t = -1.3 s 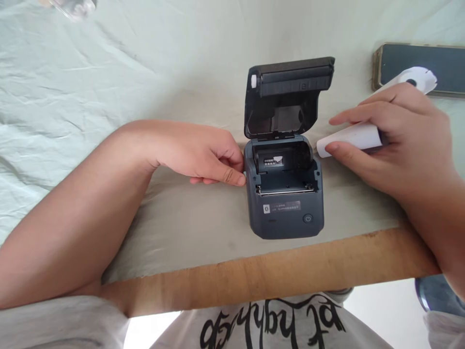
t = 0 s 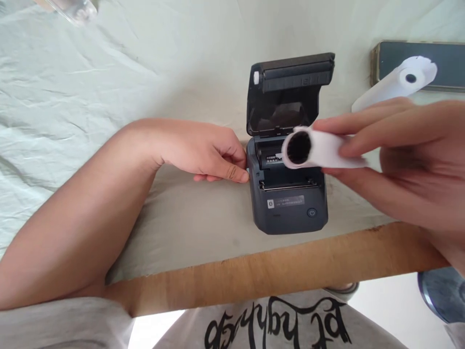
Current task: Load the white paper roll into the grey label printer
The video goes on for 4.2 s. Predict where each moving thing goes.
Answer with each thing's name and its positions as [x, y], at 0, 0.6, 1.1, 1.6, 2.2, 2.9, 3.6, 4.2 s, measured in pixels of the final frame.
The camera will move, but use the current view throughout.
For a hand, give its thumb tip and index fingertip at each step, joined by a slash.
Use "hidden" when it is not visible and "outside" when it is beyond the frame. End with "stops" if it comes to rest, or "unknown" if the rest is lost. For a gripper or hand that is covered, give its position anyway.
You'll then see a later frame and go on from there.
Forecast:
white paper roll with wide black core: [321, 149] [286, 177] [290, 180] [297, 202] stops
left hand: [247, 190]/[217, 181] [271, 192]/[225, 186] [286, 213]/[248, 184] [284, 214]/[248, 186] [269, 181]/[235, 183] [279, 185]/[226, 174] [256, 195]/[245, 162] [269, 229]/[254, 162]
right hand: [313, 164]/[321, 158] [298, 198]/[300, 200] [320, 152]/[325, 135] unknown

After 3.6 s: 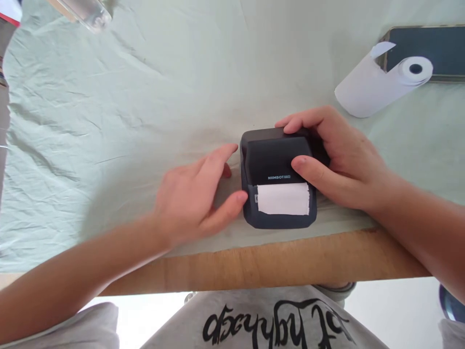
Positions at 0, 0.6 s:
left hand: [244, 189]/[238, 158] [259, 224]/[244, 157]

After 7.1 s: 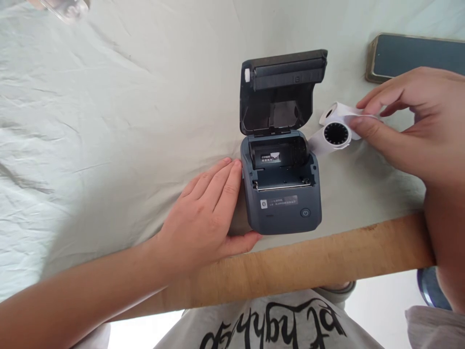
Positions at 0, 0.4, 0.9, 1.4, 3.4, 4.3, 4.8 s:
white paper roll with narrow core: [345, 116] [350, 119] [363, 112] [378, 103] hidden [282, 177] [286, 184]
left hand: [258, 225]/[247, 164] [258, 225]/[244, 165] [257, 224]/[242, 165] [257, 225]/[246, 165] [260, 231]/[245, 165] [258, 229]/[273, 187] [241, 218]/[275, 213]
right hand: [343, 116]/[355, 121] [337, 137]/[349, 131] unknown

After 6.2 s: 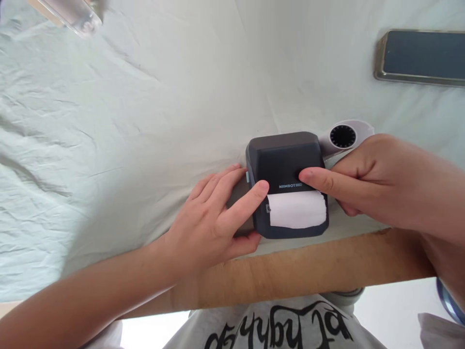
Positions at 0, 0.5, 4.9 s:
left hand: [248, 217]/[270, 184] [261, 228]/[254, 168] [264, 231]/[249, 164]
right hand: [280, 177]/[361, 198] [291, 174]/[341, 203] [314, 151]/[313, 127]

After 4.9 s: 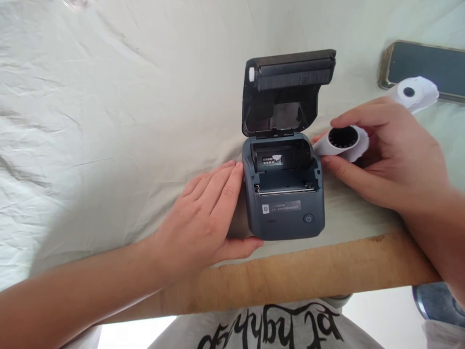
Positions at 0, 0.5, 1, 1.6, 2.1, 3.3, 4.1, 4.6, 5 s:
white paper roll with wide black core: [339, 142] [326, 147] [280, 173] [289, 182] [292, 207] stops
left hand: [262, 234]/[252, 163] [265, 238]/[252, 165] [264, 235]/[250, 166] [248, 229]/[279, 216] [249, 228]/[276, 218] [254, 237]/[270, 192] [251, 233]/[270, 192] [258, 241]/[263, 171] [265, 244]/[252, 164]
right hand: [318, 153]/[319, 129] [311, 162]/[334, 158] [288, 180]/[301, 190] [305, 159]/[321, 124] [322, 162]/[315, 150] [287, 175]/[290, 153] [287, 176]/[292, 157] [303, 167]/[283, 139] [302, 158]/[283, 140]

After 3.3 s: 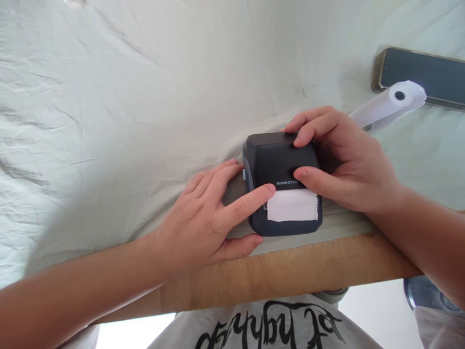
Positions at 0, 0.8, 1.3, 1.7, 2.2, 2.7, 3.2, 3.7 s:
grey label printer: [283, 182] [283, 182] [283, 182] [282, 182] [275, 176] [276, 176] [276, 177] [275, 182]
left hand: [255, 234]/[271, 189] [252, 230]/[270, 190] [259, 237]/[265, 169] [265, 240]/[253, 162] [253, 221]/[245, 155] [254, 220]/[249, 156] [256, 222]/[252, 157] [259, 227]/[247, 157]
right hand: [286, 173]/[290, 152] [287, 174]/[292, 156] [303, 165]/[283, 139] [301, 157]/[283, 140] [296, 160]/[278, 132] [303, 183]/[279, 113] [286, 189]/[275, 120] [310, 116]/[313, 105]

